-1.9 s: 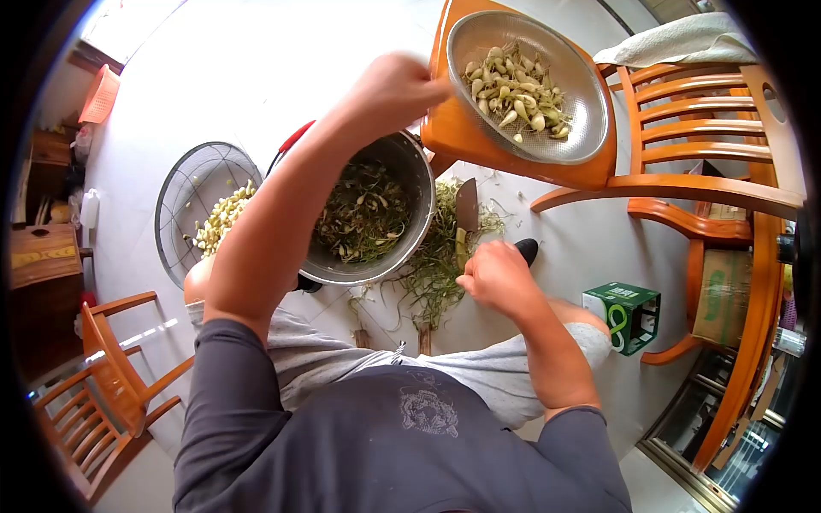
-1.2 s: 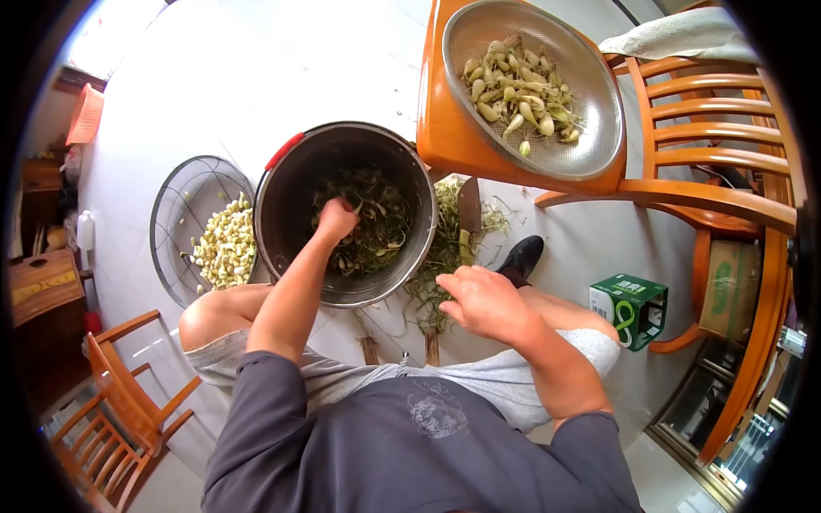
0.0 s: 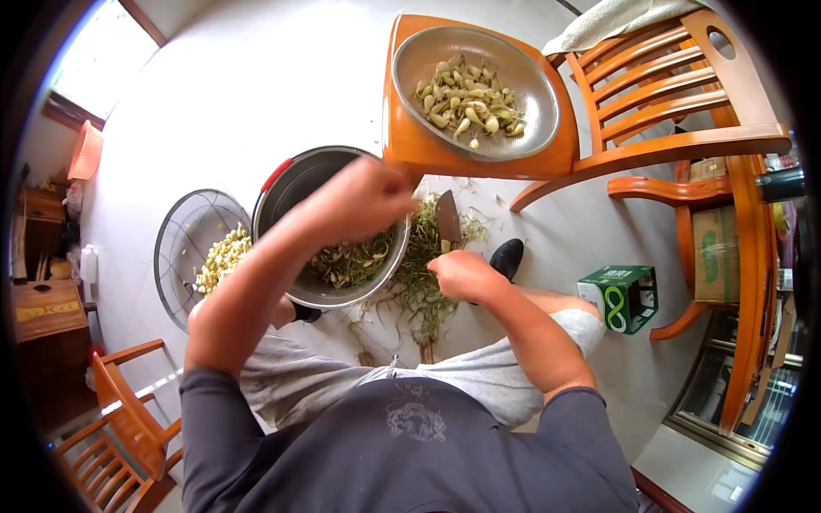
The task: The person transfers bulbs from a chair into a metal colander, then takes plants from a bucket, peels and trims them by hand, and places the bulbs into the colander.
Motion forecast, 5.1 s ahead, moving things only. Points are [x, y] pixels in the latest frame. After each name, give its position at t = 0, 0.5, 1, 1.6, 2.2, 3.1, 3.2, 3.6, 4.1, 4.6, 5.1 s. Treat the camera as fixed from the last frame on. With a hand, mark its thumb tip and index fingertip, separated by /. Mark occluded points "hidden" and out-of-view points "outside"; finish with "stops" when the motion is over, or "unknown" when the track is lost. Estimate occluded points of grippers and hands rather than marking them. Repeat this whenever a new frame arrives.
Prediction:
small bulb with green stalk: hidden hidden hidden [357, 247] [368, 231] hidden hidden hidden hidden hidden hidden
small bulb with green stalk: hidden hidden hidden hidden hidden hidden hidden hidden [343, 217] [357, 245] [392, 230]
left hand: [415, 202]/[402, 203] [365, 194]/[360, 202] [363, 224]/[356, 226] [351, 251]/[354, 259] [361, 230]/[363, 247] [410, 101]/[397, 117] [370, 168]/[364, 178] [348, 241]/[353, 230] [343, 214]/[340, 226] [366, 256]/[350, 253] [342, 241]/[349, 233]
right hand: [444, 278]/[440, 277] [437, 311]/[436, 298] [429, 301]/[428, 282] [377, 248]/[366, 224] [398, 246]/[388, 245] [444, 303]/[449, 300] [442, 312]/[445, 306] [434, 304]/[435, 293] [398, 271]/[394, 247] [368, 253]/[361, 250] [391, 239]/[389, 241]

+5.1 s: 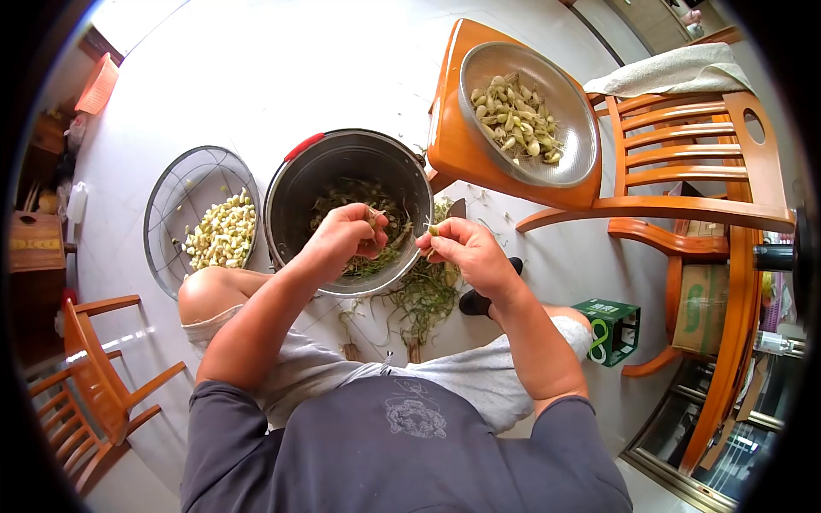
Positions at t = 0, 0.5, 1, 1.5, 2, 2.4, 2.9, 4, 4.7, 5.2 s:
small bulb with green stalk: [434, 231] [422, 244] [445, 250] hidden hidden hidden hidden hidden hidden hidden
small bulb with green stalk: hidden hidden hidden [550, 133] [527, 188] [515, 221] [571, 125] hidden hidden hidden
small bulb with green stalk: hidden hidden hidden hidden hidden hidden hidden hidden [362, 220] [401, 269]
left hand: [378, 231]/[385, 224] [424, 241]/[418, 238] [443, 250]/[443, 243] [558, 113]/[552, 121] [531, 174]/[531, 176] [514, 218]/[507, 209] [573, 125]/[563, 131] [433, 255]/[414, 256] [369, 229]/[363, 227] [391, 278]/[382, 276]
right hand: [431, 239]/[427, 241] [428, 252]/[424, 255] [455, 251]/[444, 253] [466, 289]/[461, 286] [530, 202]/[527, 187] [519, 228]/[512, 221] [477, 292]/[465, 290] [498, 279]/[499, 276] [461, 284]/[468, 276] [412, 277]/[399, 258]

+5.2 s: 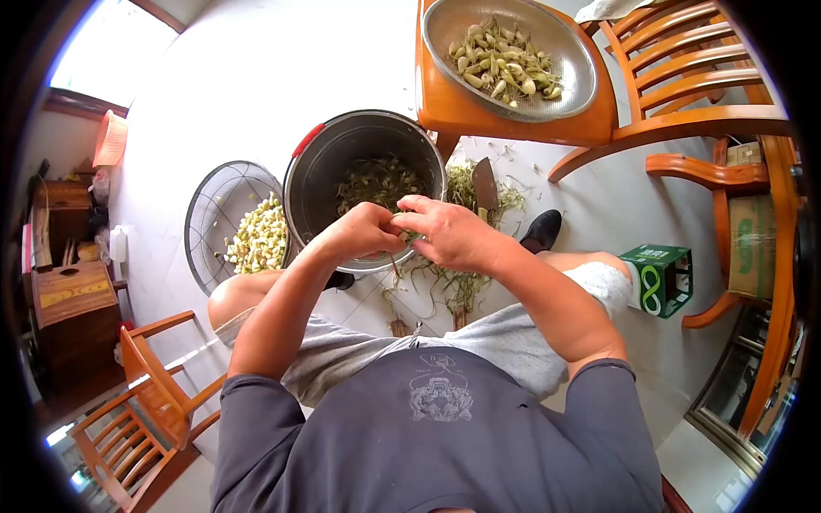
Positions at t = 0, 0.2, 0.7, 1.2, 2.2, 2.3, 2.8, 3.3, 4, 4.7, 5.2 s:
small bulb with green stalk: [405, 233] [405, 237] [441, 234] [476, 224] hidden hidden hidden hidden hidden hidden hidden
small bulb with green stalk: hidden hidden hidden hidden hidden hidden hidden [400, 207] [427, 230] hidden hidden
left hand: [398, 243]/[391, 244] [393, 243]/[391, 234] [438, 251]/[439, 228] [473, 234]/[470, 232] [532, 61]/[498, 82] [515, 48]/[481, 67] [404, 216]/[395, 217] [394, 214]/[386, 211] [421, 234]/[416, 233] [508, 46]/[480, 30] [405, 208]/[401, 207]
right hand: [416, 239]/[400, 222] [421, 240]/[417, 235] [454, 240]/[445, 240] [483, 230]/[478, 229] [488, 258]/[488, 256] [488, 264]/[491, 261] [476, 270]/[480, 261] [458, 241]/[458, 224] [439, 229]/[440, 225] [485, 265]/[485, 266] [471, 280]/[469, 277]

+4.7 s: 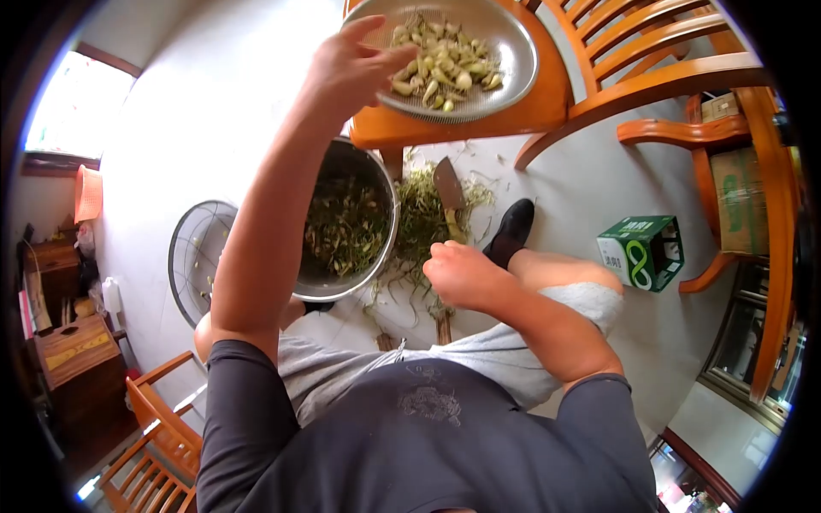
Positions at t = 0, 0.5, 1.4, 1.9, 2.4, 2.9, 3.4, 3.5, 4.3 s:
small bulb with green stalk: hidden hidden [332, 223] [394, 228] [435, 244] [448, 109] hidden hidden hidden
left hand: [410, 49]/[385, 36] [367, 225]/[363, 224] [331, 221]/[323, 218] [386, 258]/[385, 244] [425, 249]/[425, 242] [448, 130]/[435, 118] [348, 204]/[343, 214] [361, 236]/[354, 239] [354, 252]/[348, 247]
right hand: [442, 280]/[442, 280] [430, 296]/[429, 293] [370, 255]/[363, 226] [405, 239]/[406, 248] [444, 248]/[443, 252] [465, 235]/[456, 229] [445, 282]/[454, 281] [432, 290]/[442, 285] [383, 251]/[368, 229]

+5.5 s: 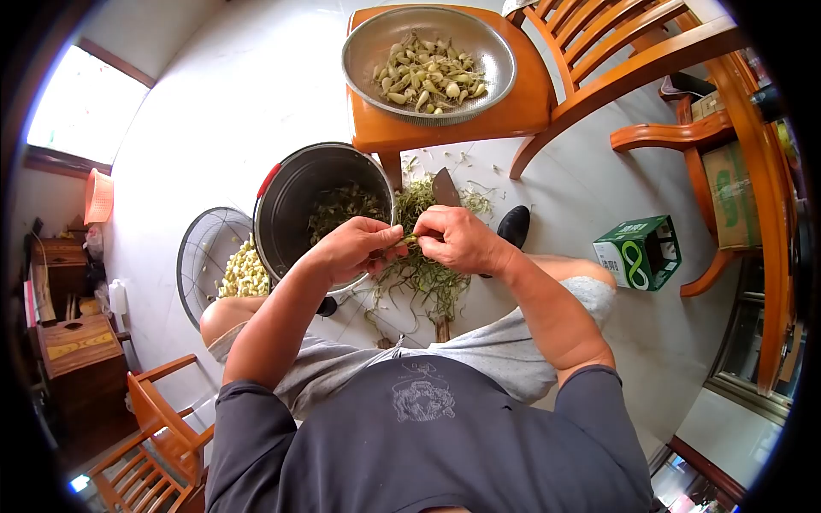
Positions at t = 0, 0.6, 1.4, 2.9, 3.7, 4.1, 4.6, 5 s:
small bulb with green stalk: [407, 240] [396, 214] hidden hidden hidden hidden hidden hidden
left hand: [400, 229]/[403, 247] [386, 208]/[397, 227] [395, 67]/[430, 96] [356, 235]/[354, 232] [343, 248]/[341, 231] [343, 245]/[341, 233] [350, 244]/[352, 239] [345, 219]/[358, 215]
right hand: [424, 240]/[422, 236] [460, 250]/[459, 248] [445, 254]/[451, 246] [425, 254]/[420, 235] [352, 234]/[348, 231] [352, 237]/[351, 235] [370, 225]/[369, 225] [441, 245]/[428, 242]

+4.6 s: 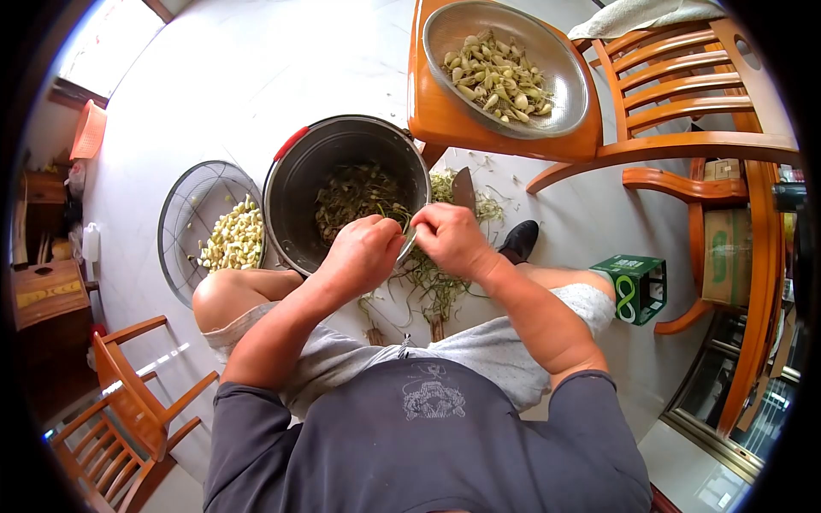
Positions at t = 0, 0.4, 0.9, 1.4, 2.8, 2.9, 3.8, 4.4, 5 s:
small bulb with green stalk: [408, 233] [412, 219] [429, 216] [441, 222] hidden hidden hidden hidden hidden
small bulb with green stalk: hidden hidden hidden hidden [367, 225] [370, 221] [417, 223] [428, 230] [439, 222]
left hand: [397, 240]/[398, 235] [409, 215]/[419, 213] [423, 213]/[427, 208] [430, 217]/[430, 213] [365, 217]/[363, 221] [362, 211]/[361, 215] [423, 234]/[418, 227] [428, 237]/[427, 230] [429, 228]/[428, 225]
right hand: [423, 224]/[419, 223] [483, 257]/[467, 249] [440, 234]/[440, 215] [456, 225]/[451, 223] [464, 220]/[461, 202] [454, 226]/[449, 205] [425, 217]/[418, 220] [443, 233]/[436, 229] [448, 221]/[443, 222]

